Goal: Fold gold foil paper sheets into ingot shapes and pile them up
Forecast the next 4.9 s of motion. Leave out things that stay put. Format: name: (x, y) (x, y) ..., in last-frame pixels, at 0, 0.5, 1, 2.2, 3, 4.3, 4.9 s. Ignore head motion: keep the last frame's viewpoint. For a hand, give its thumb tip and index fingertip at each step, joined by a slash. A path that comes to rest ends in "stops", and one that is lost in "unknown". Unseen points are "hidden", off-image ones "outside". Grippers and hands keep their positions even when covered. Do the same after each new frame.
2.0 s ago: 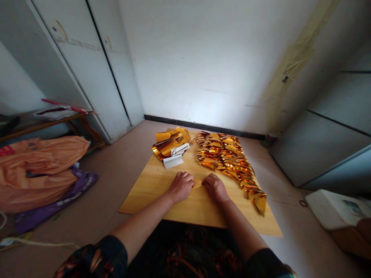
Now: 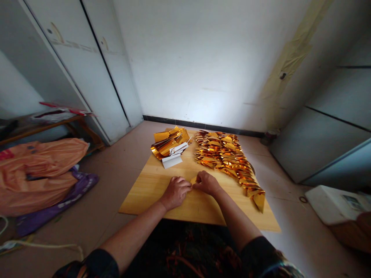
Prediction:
left hand: (186, 191)/(194, 191) (185, 191)/(193, 192) (185, 191)/(193, 192) (192, 182)/(194, 182) (190, 178)/(191, 174) (190, 179)/(192, 171) (186, 177)/(192, 172)
right hand: (196, 184)/(198, 182) (198, 184)/(198, 182) (203, 182)/(199, 181) (202, 182)/(199, 181) (196, 177)/(197, 181) stops

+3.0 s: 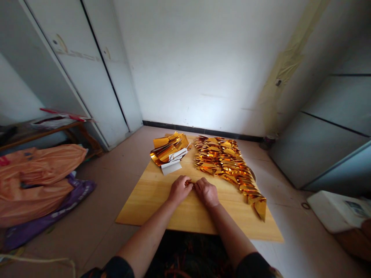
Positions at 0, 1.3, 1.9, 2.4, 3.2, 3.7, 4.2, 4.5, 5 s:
folded gold foil ingot: (192, 182) (191, 183) (192, 183) (193, 184) (194, 179) (200, 175) (203, 170) (203, 171) (206, 171)
left hand: (190, 184)/(191, 180) (189, 185)/(192, 178) (186, 184)/(191, 178) (186, 184)/(191, 177) (186, 179)/(186, 170) (192, 175)/(192, 168) (196, 169)/(195, 163) (196, 171)/(195, 163) (199, 172)/(197, 163)
right hand: (196, 183)/(197, 187) (198, 182)/(198, 187) (198, 182)/(198, 186) (199, 182)/(200, 186) (202, 181)/(202, 179) (206, 176)/(209, 177) (210, 172)/(212, 173) (211, 173)/(212, 174) (216, 172)/(215, 174)

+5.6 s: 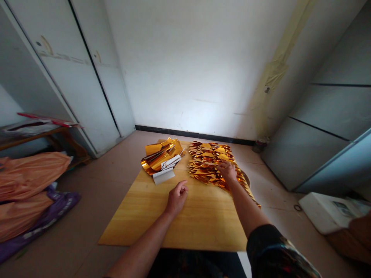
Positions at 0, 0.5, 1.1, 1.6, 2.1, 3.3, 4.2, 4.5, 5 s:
gold foil paper sheet: hidden hidden hidden hidden (155, 159) (165, 156) (188, 193) stops
left hand: (185, 192)/(188, 182) (185, 193)/(188, 183) (185, 194)/(189, 184) (183, 190)/(187, 183) (160, 166)/(163, 167) (167, 168)/(170, 163) (194, 208)/(194, 211) (188, 200)/(192, 190) (184, 193)/(188, 177)
right hand: (218, 167)/(217, 167) (217, 165)/(216, 166) (217, 162)/(217, 165) (202, 177)/(203, 179) (200, 188)/(200, 191) (199, 189)/(199, 192) (202, 199)/(196, 194) (200, 199)/(199, 200) (197, 203)/(192, 205)

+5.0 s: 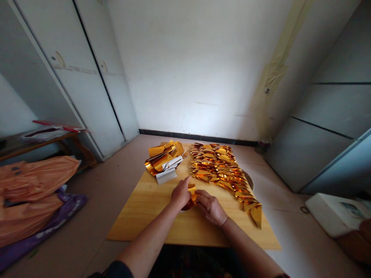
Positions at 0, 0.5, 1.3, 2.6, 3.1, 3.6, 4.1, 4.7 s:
gold foil paper sheet: (191, 195) (195, 187) (192, 200) (186, 197) stops
left hand: (186, 193)/(190, 177) (185, 183)/(184, 180) (183, 192)/(188, 184) (175, 201)/(184, 185) (176, 201)/(183, 183) (180, 199)/(186, 194) (178, 200)/(185, 192) (178, 200)/(185, 191)
right hand: (198, 202)/(193, 204) (207, 192)/(203, 182) (186, 219)/(182, 215) (195, 191)/(196, 192) (196, 190)/(197, 191) (198, 189)/(197, 190) stops

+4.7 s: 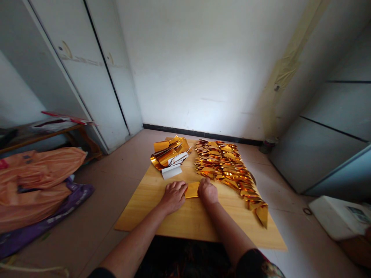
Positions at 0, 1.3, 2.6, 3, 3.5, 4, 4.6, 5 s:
left hand: (182, 195)/(189, 186) (187, 191)/(192, 182) (186, 193)/(191, 182) (187, 195)/(191, 182) (192, 198)/(191, 182) (191, 194)/(190, 184) (190, 197)/(190, 183) (187, 191)/(191, 185)
right hand: (203, 185)/(202, 185) (206, 192)/(204, 193) (208, 197)/(207, 193) (207, 197)/(206, 188) (203, 196)/(202, 194) (202, 196)/(202, 192) (202, 193)/(201, 191) (202, 190)/(199, 191)

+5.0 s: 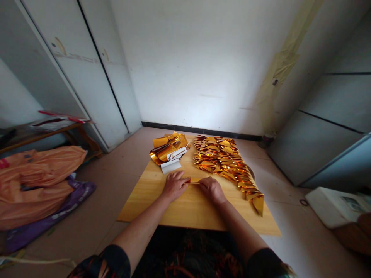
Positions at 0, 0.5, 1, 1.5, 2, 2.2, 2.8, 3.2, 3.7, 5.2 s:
left hand: (186, 185)/(190, 179) (188, 180)/(188, 181) (189, 181)/(188, 178) (188, 180)/(188, 178) (187, 179)/(187, 178) (187, 178)/(187, 178) (189, 176)/(187, 176) (189, 176)/(190, 175) (192, 183)/(193, 185) (189, 191)/(194, 188)
right hand: (201, 184)/(198, 184) (203, 180)/(202, 182) (203, 180)/(202, 182) (203, 181)/(203, 181) (203, 181)/(203, 181) (203, 181)/(203, 181) (202, 181)/(203, 181) (205, 180)/(204, 180) (204, 179)/(204, 181) (209, 181)/(205, 182)

